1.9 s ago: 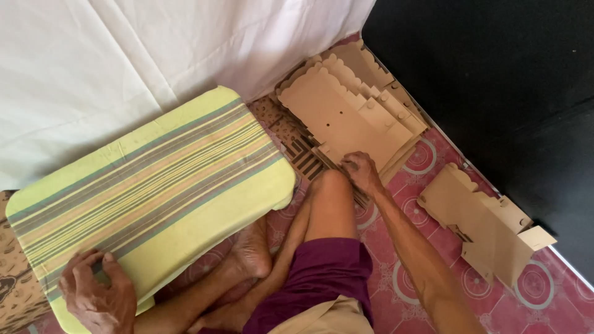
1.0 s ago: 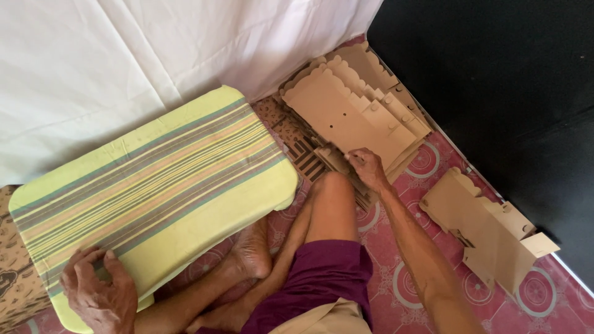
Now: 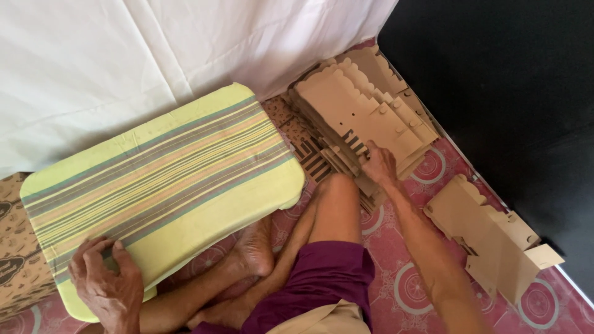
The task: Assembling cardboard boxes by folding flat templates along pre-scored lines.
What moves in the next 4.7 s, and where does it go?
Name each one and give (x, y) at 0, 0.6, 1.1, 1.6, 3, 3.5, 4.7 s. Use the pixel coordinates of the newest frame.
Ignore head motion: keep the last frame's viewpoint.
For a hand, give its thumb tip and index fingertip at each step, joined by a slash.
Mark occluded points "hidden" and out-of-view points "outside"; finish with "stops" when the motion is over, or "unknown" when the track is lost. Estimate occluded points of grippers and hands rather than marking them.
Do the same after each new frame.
striped printed cardboard box template: (343, 135) (375, 98) (352, 118) (320, 132) (198, 193) (149, 193) (153, 190)
left hand: (116, 247)/(110, 248) (120, 246)/(113, 245) (127, 249)/(121, 247) (300, 237)/(277, 233) (99, 253)/(108, 219) (19, 237)/(29, 211) (74, 226)/(62, 212)
right hand: (365, 158)/(367, 147) (394, 115)/(395, 115) (382, 99)/(379, 94) (332, 130)/(325, 118) (266, 123)/(243, 111) (232, 131)/(190, 124) (215, 139)/(196, 132)

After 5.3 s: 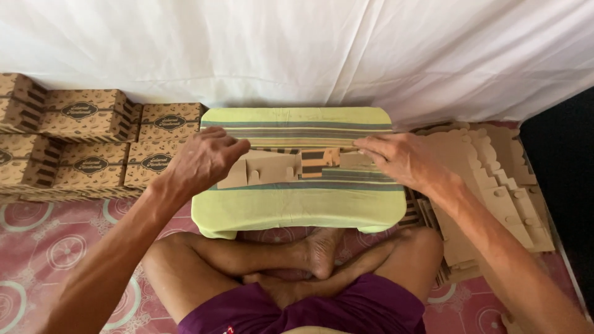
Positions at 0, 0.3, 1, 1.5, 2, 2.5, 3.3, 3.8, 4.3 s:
striped printed cardboard box template: (297, 162) (297, 168) (292, 174) (290, 178) stops
left hand: (242, 146)/(241, 151) (241, 167)/(242, 172) (240, 186)/(252, 177) (232, 205)/(242, 195) (230, 204)/(242, 193) (289, 216)/(291, 185) (320, 216)/(316, 189) (321, 217)/(316, 188) (338, 200)/(326, 177)
right hand: (370, 150)/(354, 142) (362, 172)/(344, 161) (335, 194)/(324, 192) (327, 211)/(314, 205) (322, 214)/(310, 207) (327, 211)/(310, 201) (361, 148)/(366, 125) (361, 144)/(358, 138) (361, 136)/(363, 145)

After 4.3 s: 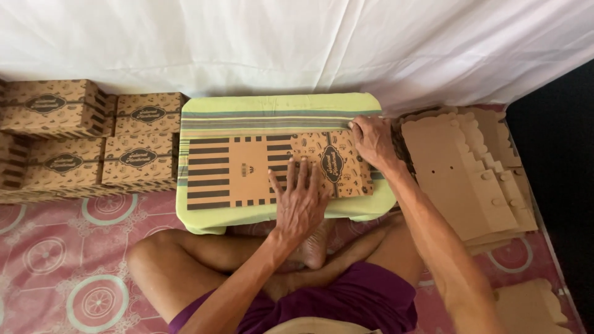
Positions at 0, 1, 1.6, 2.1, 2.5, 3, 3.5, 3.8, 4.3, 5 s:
left hand: (330, 190)/(316, 166) (319, 173)/(313, 148) (319, 173)/(314, 149) (317, 172)/(316, 147) (303, 167)/(297, 140) (246, 152)/(233, 125) (316, 166)/(312, 142) (259, 151)/(251, 127) (277, 155)/(268, 132) (241, 150)/(239, 125)
right hand: (352, 121)/(353, 130) (351, 133)/(358, 141) (352, 144)/(353, 142) (327, 162)/(328, 141) (323, 168)/(332, 142) (338, 168)/(353, 142) (318, 166)/(317, 140) (319, 165)/(321, 139) (315, 165)/(314, 140) (326, 160)/(325, 136)

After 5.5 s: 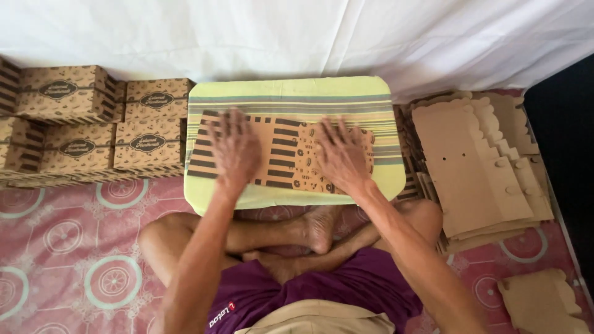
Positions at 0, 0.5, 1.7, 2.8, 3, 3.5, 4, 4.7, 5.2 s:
left hand: (249, 133)/(242, 112) (272, 137)/(269, 117) (330, 155)/(324, 128) (314, 131)/(305, 129) (312, 129)/(304, 137) (280, 125)/(273, 129) (240, 119)/(234, 124) (191, 111)/(187, 119) (280, 150)/(272, 126)
right hand: (318, 148)/(315, 124) (305, 143)/(299, 121) (330, 156)/(329, 132) (318, 164)/(328, 132) (319, 165)/(328, 132) (318, 165)/(327, 132) (319, 166)/(328, 133) (319, 166)/(327, 133) (303, 164)/(304, 133)

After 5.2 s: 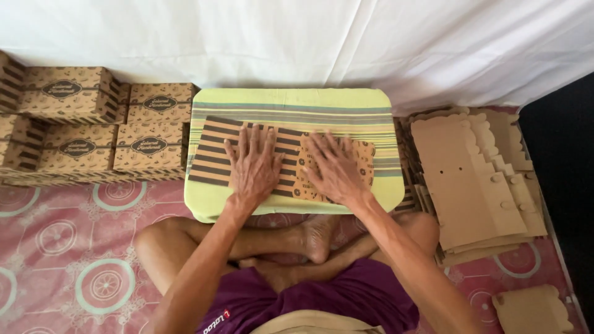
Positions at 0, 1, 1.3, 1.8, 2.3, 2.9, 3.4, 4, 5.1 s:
left hand: (279, 155)/(272, 131) (280, 154)/(272, 130) (279, 153)/(272, 129) (279, 153)/(271, 130) (278, 155)/(270, 131) (321, 196)/(311, 166) (318, 201)/(308, 165) (284, 194)/(271, 161) (195, 186)/(178, 167)
right hand: (302, 170)/(304, 139) (347, 158)/(344, 137) (361, 159)/(359, 138) (379, 160)/(376, 141) (331, 170)/(333, 144) (321, 174)/(320, 148) (319, 181)/(321, 148) (318, 185)/(320, 148) (314, 185)/(320, 148)

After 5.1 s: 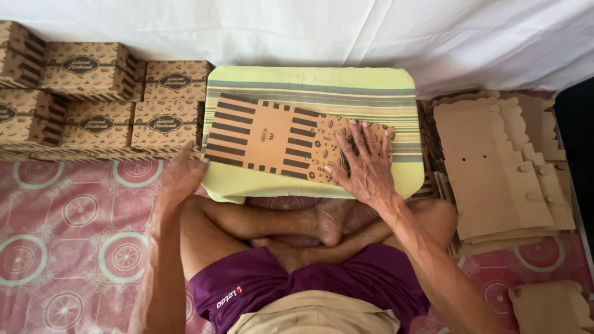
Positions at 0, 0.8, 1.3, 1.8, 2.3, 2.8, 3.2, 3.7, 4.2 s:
left hand: (210, 165)/(194, 145) (301, 147)/(295, 114) (276, 133)/(263, 104) (275, 133)/(264, 106) (276, 133)/(265, 106) (276, 134)/(265, 106) (273, 134)/(263, 107) (264, 133)/(255, 112) (261, 129)/(252, 111)
right hand: (328, 169)/(337, 132) (328, 167)/(337, 132) (297, 174)/(313, 133) (332, 182)/(329, 150) (373, 190)/(365, 163) (384, 206)/(380, 174) (342, 187)/(334, 175) (347, 187)/(342, 176) (347, 187)/(344, 181)

